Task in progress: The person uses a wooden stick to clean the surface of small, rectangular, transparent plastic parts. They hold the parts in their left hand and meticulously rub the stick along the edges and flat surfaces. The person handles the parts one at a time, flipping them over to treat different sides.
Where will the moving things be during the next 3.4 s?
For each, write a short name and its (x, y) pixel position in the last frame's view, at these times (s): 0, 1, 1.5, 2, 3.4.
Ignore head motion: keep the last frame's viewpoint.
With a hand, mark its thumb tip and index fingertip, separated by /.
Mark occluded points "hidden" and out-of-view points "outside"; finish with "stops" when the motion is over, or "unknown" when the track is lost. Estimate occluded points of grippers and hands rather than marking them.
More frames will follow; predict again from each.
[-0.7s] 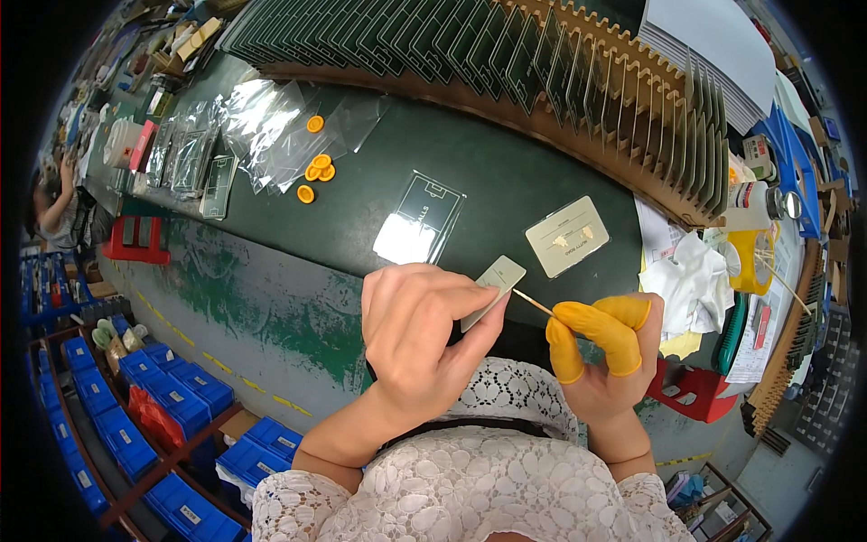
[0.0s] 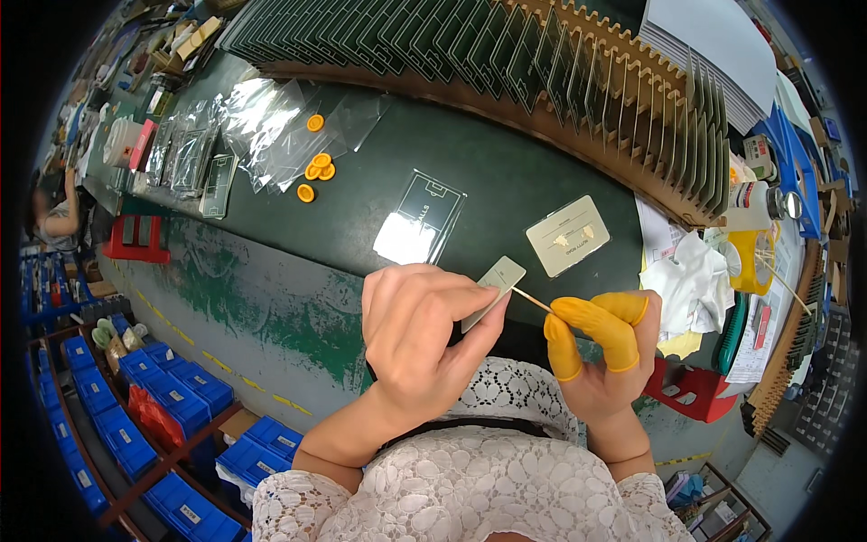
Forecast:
small rectangular green and cream card: (489, 291) (490, 290) (490, 289) (489, 290) (474, 273)
thin wooden stick: (534, 301) (529, 311) (529, 308) (532, 302) (594, 281)
left hand: (490, 299)/(487, 293) (490, 300)/(485, 294) (489, 299)/(484, 293) (490, 301)/(486, 292) (468, 277)/(446, 269)
right hand: (541, 323)/(563, 302) (539, 331)/(556, 313) (537, 329)/(557, 308) (540, 326)/(557, 307) (592, 305)/(614, 291)

